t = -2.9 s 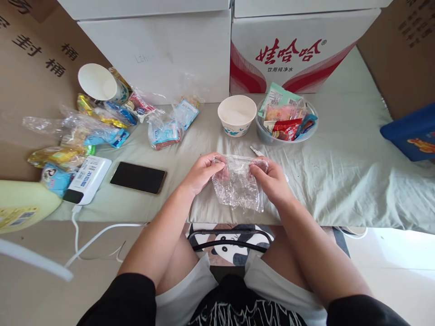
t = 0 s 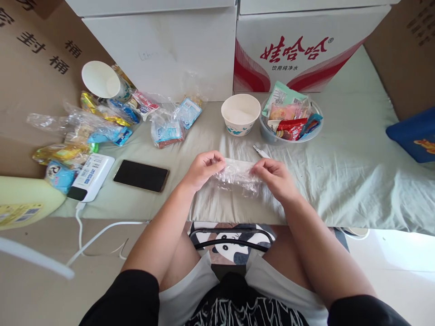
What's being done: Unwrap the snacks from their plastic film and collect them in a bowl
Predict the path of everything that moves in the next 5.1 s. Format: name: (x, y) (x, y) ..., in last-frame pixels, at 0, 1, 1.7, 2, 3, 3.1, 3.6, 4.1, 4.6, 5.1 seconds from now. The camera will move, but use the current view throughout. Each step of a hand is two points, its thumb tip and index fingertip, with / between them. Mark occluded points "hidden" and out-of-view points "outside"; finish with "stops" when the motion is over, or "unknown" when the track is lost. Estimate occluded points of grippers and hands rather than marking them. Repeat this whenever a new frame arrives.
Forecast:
crumpled clear plastic film: (238, 176) (237, 181) (216, 99) hidden hidden hidden hidden hidden hidden hidden
pale blue bowl of snacks: (292, 119) (292, 119) (292, 119) (293, 112) (349, 107) (350, 100) (370, 63) (365, 70) (365, 70) hidden
left hand: (226, 162)/(223, 165) (234, 173)/(234, 171) (226, 113)/(229, 109) (238, 123)/(234, 127) (335, 126)/(334, 123) (343, 119)/(340, 118) (353, 87)/(361, 61) (292, 123)/(296, 115) (224, 176)/(225, 176) (172, 170)/(173, 161)
right hand: (254, 165)/(254, 171) (248, 174)/(246, 174) (277, 149)/(270, 146) (287, 144)/(283, 132) (347, 143)/(359, 128) (349, 142)/(365, 127) (345, 134)/(358, 123) (305, 143)/(310, 134) (259, 168)/(258, 165) (201, 169)/(198, 169)

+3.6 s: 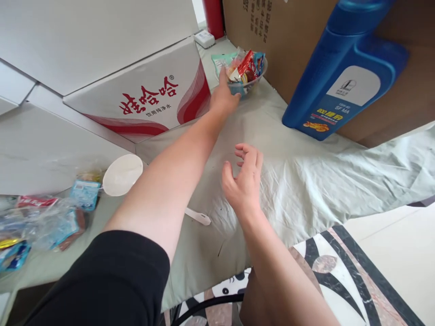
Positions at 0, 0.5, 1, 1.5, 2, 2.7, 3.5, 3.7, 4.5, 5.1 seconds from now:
left hand: (236, 100)/(229, 77) (163, 185)/(159, 177) (116, 281)/(116, 281) (42, 314)/(31, 307) (14, 307)/(3, 306) (7, 301)/(17, 291) outside/(6, 294) outside/(5, 296) outside (5, 311)/(23, 296)
right hand: (229, 165)/(234, 149) (193, 194)/(192, 184) (163, 241)/(162, 237) (97, 277)/(94, 279) outside (13, 241)/(7, 235) (45, 242)/(36, 233) (44, 244)/(36, 233) (48, 243)/(38, 233) outside

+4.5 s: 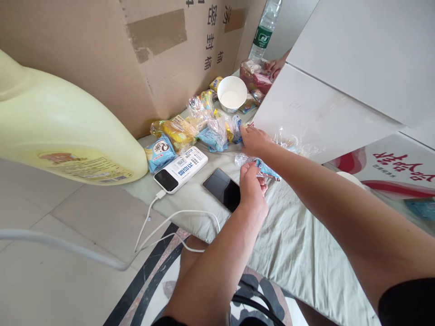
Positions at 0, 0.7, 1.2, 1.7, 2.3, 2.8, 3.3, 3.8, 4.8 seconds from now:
pink ribbed plastic bowl: (256, 77) (239, 78) (237, 82) (238, 42) (275, 109) (341, 67) outside (424, 240) (423, 234)
clear plastic wrapper sheet: hidden hidden hidden hidden hidden hidden hidden (320, 165) (309, 160)
left hand: (261, 171)/(255, 166) (261, 179)/(256, 176) unknown
right hand: (244, 147)/(240, 133) (237, 94)/(239, 98) (232, 92)/(238, 95) (240, 74)/(247, 63) (286, 117)/(301, 104) (382, 91)/(397, 96) outside (392, 244)/(392, 245) (355, 248)/(356, 242)

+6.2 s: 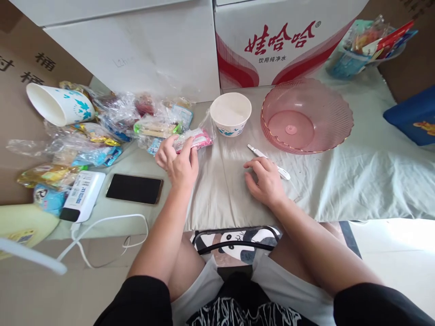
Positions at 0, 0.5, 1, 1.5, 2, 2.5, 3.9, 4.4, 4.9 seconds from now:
pink wafer packets: (196, 139) (198, 137) (232, 168) (231, 169) (237, 171) (233, 165) (213, 156) (233, 180) (236, 177)
clear plastic wrapper sheet: (196, 137) (198, 135) (232, 167) (231, 168) (236, 170) (233, 164) (213, 155) (232, 178) (235, 177)
left hand: (195, 149)/(193, 139) (196, 148)/(193, 137) (221, 174)/(235, 169) (228, 168)/(215, 140) (231, 171)/(238, 166) (232, 170)/(226, 167) (205, 156)/(189, 147) (215, 164)/(211, 155) (220, 169)/(220, 170)
right hand: (248, 172)/(243, 169) (248, 173)/(242, 169) (245, 184)/(240, 175) (243, 177)/(242, 179) (246, 173)/(245, 175) (253, 168)/(251, 166) (254, 167)/(251, 159) (250, 177)/(239, 172) (260, 168)/(255, 165)

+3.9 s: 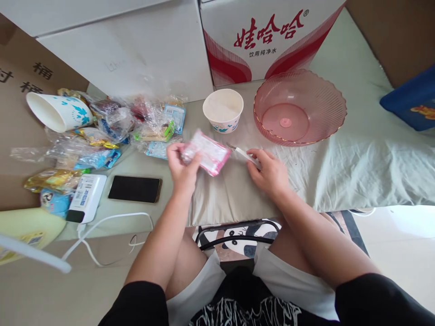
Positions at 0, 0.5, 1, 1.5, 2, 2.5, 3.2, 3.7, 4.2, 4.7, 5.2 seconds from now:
pink wafer packets: (207, 153) (229, 176) (231, 173) stops
clear plastic wrapper sheet: (206, 152) (226, 173) (228, 172) (211, 167) (208, 168) (214, 162) (211, 163) (212, 167) (218, 172) (214, 174) (213, 179)
left hand: (199, 153)/(183, 146) (209, 161)/(205, 152) (214, 166)/(215, 166) (198, 154)/(198, 157) (192, 151)/(190, 155) (210, 165)/(207, 155) (202, 165)/(199, 171) (207, 164)/(209, 164) (210, 166)/(215, 164) (206, 171)/(209, 174) (203, 161)/(205, 159)
right hand: (249, 162)/(245, 154) (245, 172)/(234, 167) (253, 162)/(249, 160) (247, 166)/(244, 166) (251, 170)/(250, 174) (256, 162)/(249, 158) (257, 164)/(254, 167) (254, 168)/(249, 171) (252, 170)/(247, 172) (252, 168)/(246, 167) (252, 183)/(242, 185)

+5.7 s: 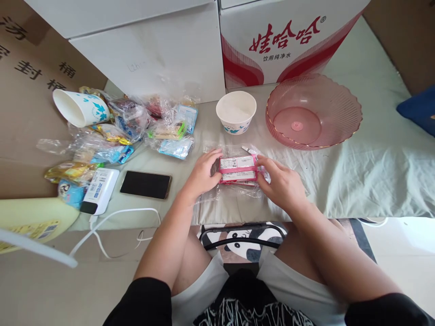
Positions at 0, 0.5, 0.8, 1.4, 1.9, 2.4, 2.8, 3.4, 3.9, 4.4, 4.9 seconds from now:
pink wafer packets: (239, 169) (233, 174) (237, 172) (238, 169) (239, 168) (250, 163) (307, 152) (383, 127) (299, 131) (294, 124) (294, 124)
clear plastic wrapper sheet: (235, 183) (230, 190) (234, 194) (226, 198) (231, 196) (231, 190) (233, 179) (237, 184) (237, 185) (235, 182) (235, 170)
left hand: (215, 173)/(226, 155) (214, 170)/(223, 162) (228, 170)/(232, 169) (225, 178)/(235, 160) (234, 174)/(229, 158) (232, 166)/(227, 157) (210, 164)/(207, 160) (215, 164)/(211, 161) (216, 164)/(212, 161) (219, 165)/(211, 164) (202, 149)/(195, 145)
right hand: (261, 173)/(255, 167) (248, 178)/(244, 172) (241, 185)/(245, 168) (253, 174)/(245, 160) (255, 175)/(246, 162) (244, 180)/(248, 157) (290, 163)/(283, 164) (395, 139)/(390, 110) (302, 132)/(314, 120) (248, 183)/(255, 155) (270, 165)/(270, 165)

